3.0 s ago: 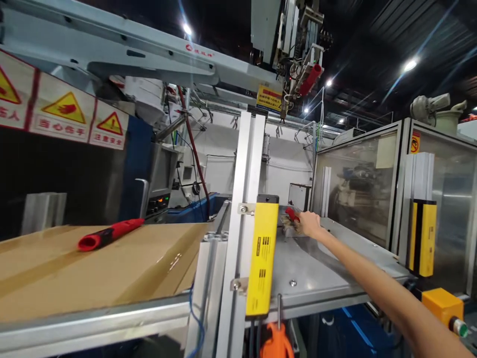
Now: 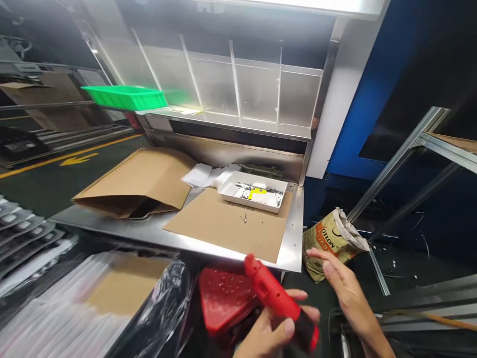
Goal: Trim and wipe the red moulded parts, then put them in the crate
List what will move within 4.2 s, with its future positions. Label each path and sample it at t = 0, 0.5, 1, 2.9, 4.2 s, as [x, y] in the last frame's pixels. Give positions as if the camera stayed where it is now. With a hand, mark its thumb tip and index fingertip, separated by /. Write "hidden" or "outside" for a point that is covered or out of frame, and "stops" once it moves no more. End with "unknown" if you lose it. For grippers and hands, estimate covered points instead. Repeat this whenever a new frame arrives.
red and black moulded handle: hidden [205, 269] [196, 264] [123, 286] [203, 301]
small metal nippers: [244, 218] [244, 218] [244, 218] hidden [205, 334]
right hand: [319, 268]/[306, 263] [231, 284]/[232, 275] [217, 269]/[220, 263] [232, 221]/[237, 220] [199, 344]/[199, 326]

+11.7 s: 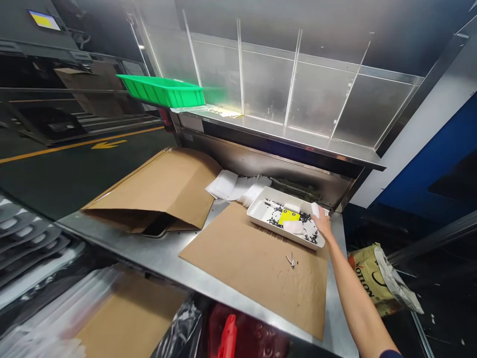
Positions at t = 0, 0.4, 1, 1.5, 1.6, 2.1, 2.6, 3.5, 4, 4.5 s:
white wiping pad: [315, 210] [310, 315] outside outside outside outside outside outside outside outside
right hand: [308, 216]/[314, 211] outside/[293, 334] outside outside outside outside outside outside outside outside

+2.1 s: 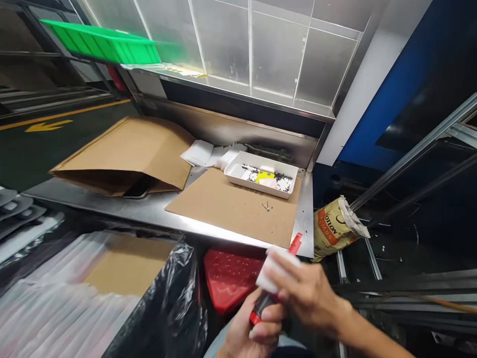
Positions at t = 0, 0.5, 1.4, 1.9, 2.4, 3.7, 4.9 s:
red and black moulded handle: [276, 279] [281, 292] [270, 290] [280, 292] hidden [257, 233] [252, 236]
white wiping pad: [276, 270] [301, 273] [297, 238] [304, 240] [292, 245] [282, 212] [262, 209]
left hand: [277, 280]/[276, 298] [280, 285]/[282, 305] [263, 284]/[260, 332] [268, 289]/[282, 273] unknown
right hand: [291, 269]/[275, 250] [305, 296]/[286, 281] [293, 281]/[277, 259] [299, 273]/[285, 253] [293, 274]/[278, 257] [285, 226]/[284, 219] [270, 228]/[264, 224]

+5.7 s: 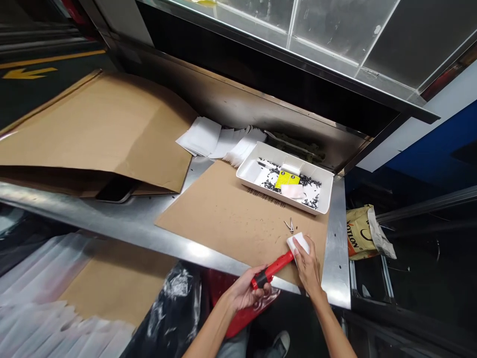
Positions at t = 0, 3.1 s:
red and black moulded handle: [274, 268] outside
white wiping pad: [297, 244] [447, 263]
left hand: [266, 265]/[270, 277] outside

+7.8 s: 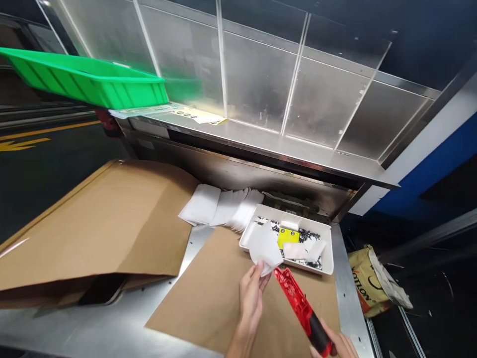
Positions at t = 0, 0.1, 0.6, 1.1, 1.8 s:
red and black moulded handle: hidden hidden [348, 336] [366, 353] [351, 348]
white foam sleeve: [265, 247] [275, 254] [310, 277] [341, 310] [339, 330]
left hand: [266, 259]/[267, 262] [276, 268]/[277, 269] [312, 291]/[307, 284] [339, 315]/[332, 303] outside

